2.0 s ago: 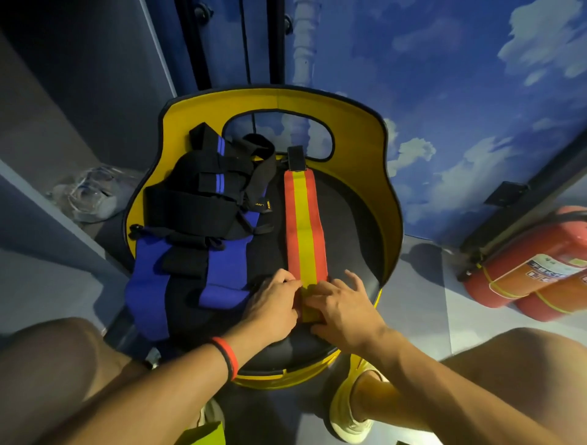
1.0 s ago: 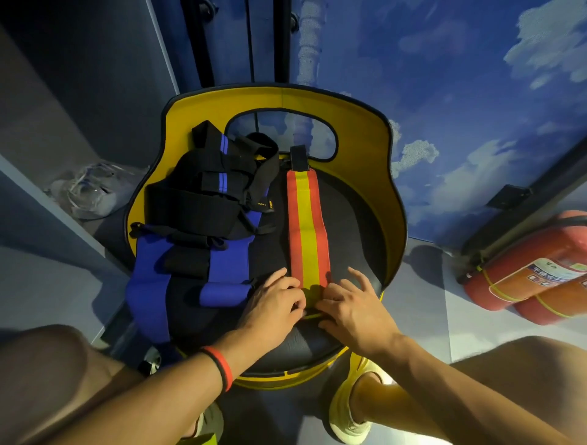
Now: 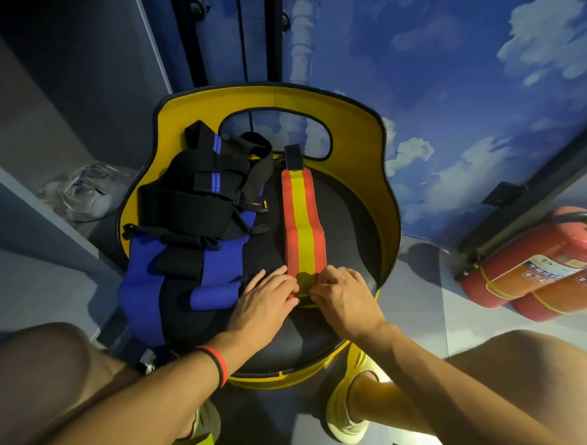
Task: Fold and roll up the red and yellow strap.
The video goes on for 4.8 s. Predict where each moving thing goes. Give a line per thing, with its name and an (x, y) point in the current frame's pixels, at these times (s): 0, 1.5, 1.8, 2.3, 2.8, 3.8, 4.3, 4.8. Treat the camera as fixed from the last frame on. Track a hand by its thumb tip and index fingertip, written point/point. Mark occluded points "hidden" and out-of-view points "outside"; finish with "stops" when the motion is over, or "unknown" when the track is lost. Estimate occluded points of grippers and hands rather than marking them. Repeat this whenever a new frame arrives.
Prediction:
red and yellow strap: (304, 234) (303, 234) (303, 231) (303, 240) (303, 237) (303, 243) stops
left hand: (295, 296)/(299, 289) (295, 300)/(295, 288) (296, 296)/(292, 288) (297, 300)/(291, 300) (297, 288)/(296, 283) (300, 300)/(294, 281) (298, 292)/(290, 284) (298, 293)/(293, 272)
right hand: (312, 295)/(310, 298) (321, 300)/(314, 286) (321, 296)/(317, 284) (319, 295)/(317, 291) (313, 299)/(313, 289) stops

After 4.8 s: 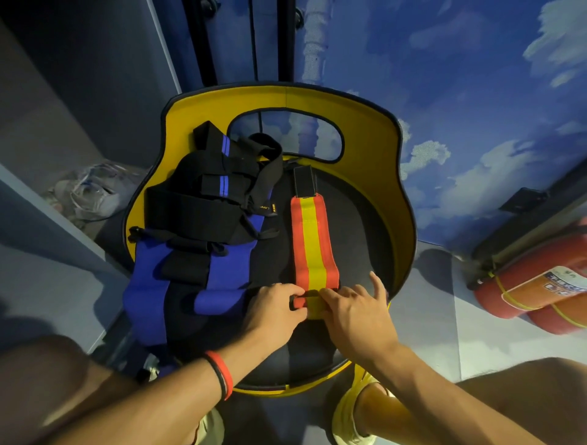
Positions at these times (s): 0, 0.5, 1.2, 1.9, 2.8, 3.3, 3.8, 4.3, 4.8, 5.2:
red and yellow strap: (314, 253) (312, 249) (317, 256) (316, 252) (303, 266) (310, 262) (310, 255) (314, 272) stops
left hand: (306, 303)/(302, 280) (306, 288)/(291, 282) (314, 296)/(312, 299) (307, 304)/(308, 282) (313, 320)/(296, 314) (306, 298)/(299, 272) (305, 279)/(301, 270) (309, 284)/(296, 292) (313, 296)/(296, 310) (313, 285)/(294, 278)
right hand: (320, 308)/(322, 294) (325, 323)/(320, 291) (316, 307)/(317, 298) (321, 282)/(319, 278) (309, 317)/(306, 285) (313, 309)/(316, 286) (314, 292)/(320, 272) (320, 312)/(316, 280) (320, 302)/(319, 275) (320, 306)/(314, 271)

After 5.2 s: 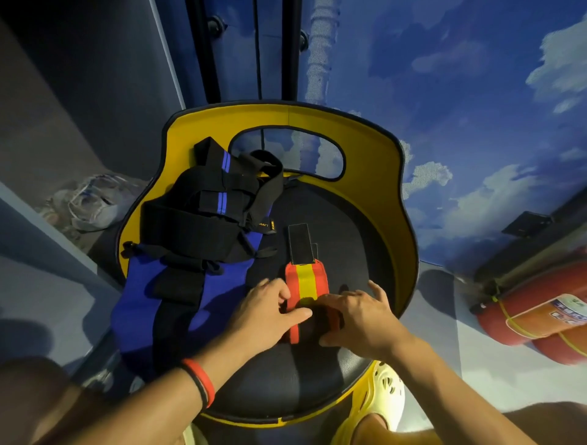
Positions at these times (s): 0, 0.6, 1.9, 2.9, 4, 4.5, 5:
red and yellow strap: (308, 299) (306, 292) (310, 288) (309, 304) (316, 318) (314, 315) (315, 311)
left hand: (310, 310)/(291, 301) (302, 311)/(297, 288) (304, 297)/(304, 282) (312, 286)/(289, 309) (307, 299)/(298, 315) (301, 336)/(316, 291) (312, 336)/(321, 284)
right hand: (317, 332)/(312, 294) (320, 331)/(311, 288) (308, 314)/(320, 286) (306, 310)/(320, 291) (312, 334)/(317, 288) (313, 311)/(322, 307) (316, 330)/(328, 306)

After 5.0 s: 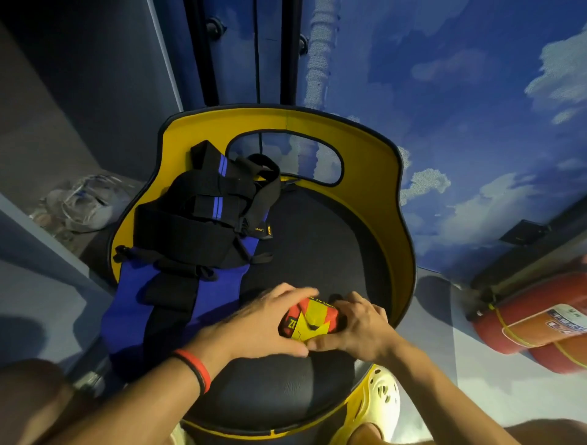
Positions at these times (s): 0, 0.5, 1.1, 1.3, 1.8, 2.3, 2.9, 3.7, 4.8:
red and yellow strap: (310, 320) (305, 329) (305, 325) (304, 326) (303, 322) (306, 312) (317, 306) (316, 312) (365, 295)
left hand: (306, 346)/(317, 292) (304, 350)/(310, 299) (303, 347)/(308, 287) (303, 345)/(309, 290) (302, 356)/(303, 289) (296, 342)/(301, 284) (303, 331)/(311, 280) (304, 334)/(311, 283) (307, 318)/(313, 300)
right hand: (311, 340)/(324, 314) (305, 349)/(306, 309) (301, 348)/(307, 296) (301, 345)/(307, 294) (300, 348)/(309, 297) (322, 328)/(314, 279) (308, 331)/(322, 278) (300, 341)/(304, 282) (350, 292)/(360, 253)

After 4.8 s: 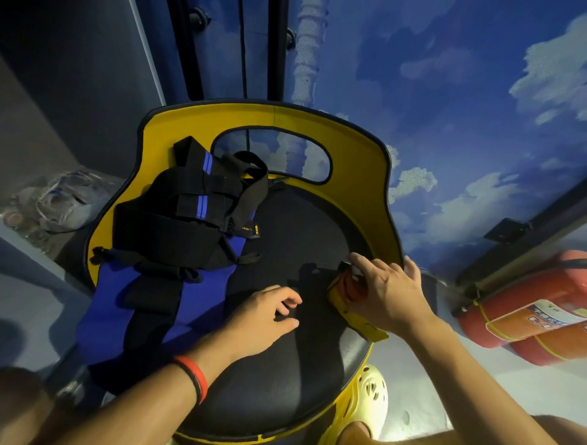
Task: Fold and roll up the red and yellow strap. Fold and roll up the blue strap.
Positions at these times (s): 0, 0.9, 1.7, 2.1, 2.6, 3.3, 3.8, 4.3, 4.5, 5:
red and yellow strap: (353, 295) (363, 292) (353, 287) (356, 280) (377, 285) stops
blue strap: (204, 295) (204, 295) (204, 295) (204, 295) (204, 295) (204, 295) (206, 295) (275, 302) stops
left hand: (296, 319)/(302, 301) (301, 319)/(306, 290) (297, 322)/(304, 302) (294, 321)/(300, 305) (235, 272)/(236, 254) (185, 268)/(217, 258) (174, 264)/(211, 251) (184, 274)/(206, 248) (197, 271)/(207, 247) (231, 263)/(239, 246)
right hand: (338, 292)/(349, 253) (354, 292)/(352, 258) (342, 296)/(348, 261) (331, 285)/(345, 251) (259, 282)/(260, 256) (228, 298)/(210, 274) (230, 284)/(223, 286) (292, 298)/(287, 305) (291, 278)/(281, 280) (266, 269)/(262, 246)

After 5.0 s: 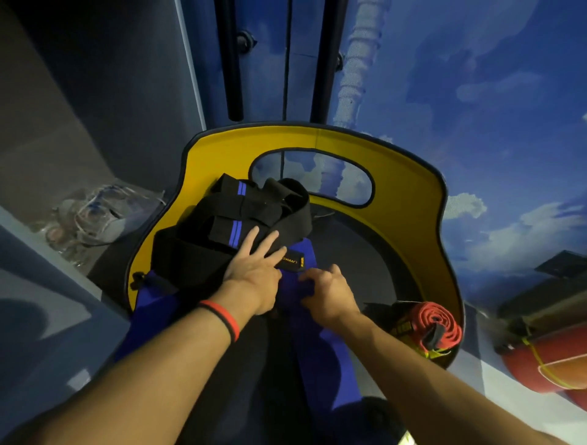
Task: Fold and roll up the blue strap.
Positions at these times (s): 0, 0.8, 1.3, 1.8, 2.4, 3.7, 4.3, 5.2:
blue strap: (316, 339) (334, 336) (336, 319) (322, 311) stops
blue strap: (147, 312) (147, 312) (147, 312) (147, 312) (147, 312) (248, 360) (300, 311) (301, 333)
bundle of black straps: (234, 231) (222, 226) (226, 227) stops
left hand: (270, 293)/(277, 274) (263, 277)/(266, 222) (276, 267)/(284, 239) (191, 296)/(197, 290) (146, 363)/(193, 342) (190, 289)/(221, 267) (188, 301)/(191, 274) (228, 296)/(237, 283)
right hand: (306, 301)/(301, 275) (335, 302)/(334, 285) (343, 285)/(340, 262) (215, 351)/(209, 331) (220, 334)/(214, 309) (285, 339)/(278, 335) (338, 302)/(340, 298) (313, 335)/(333, 314)

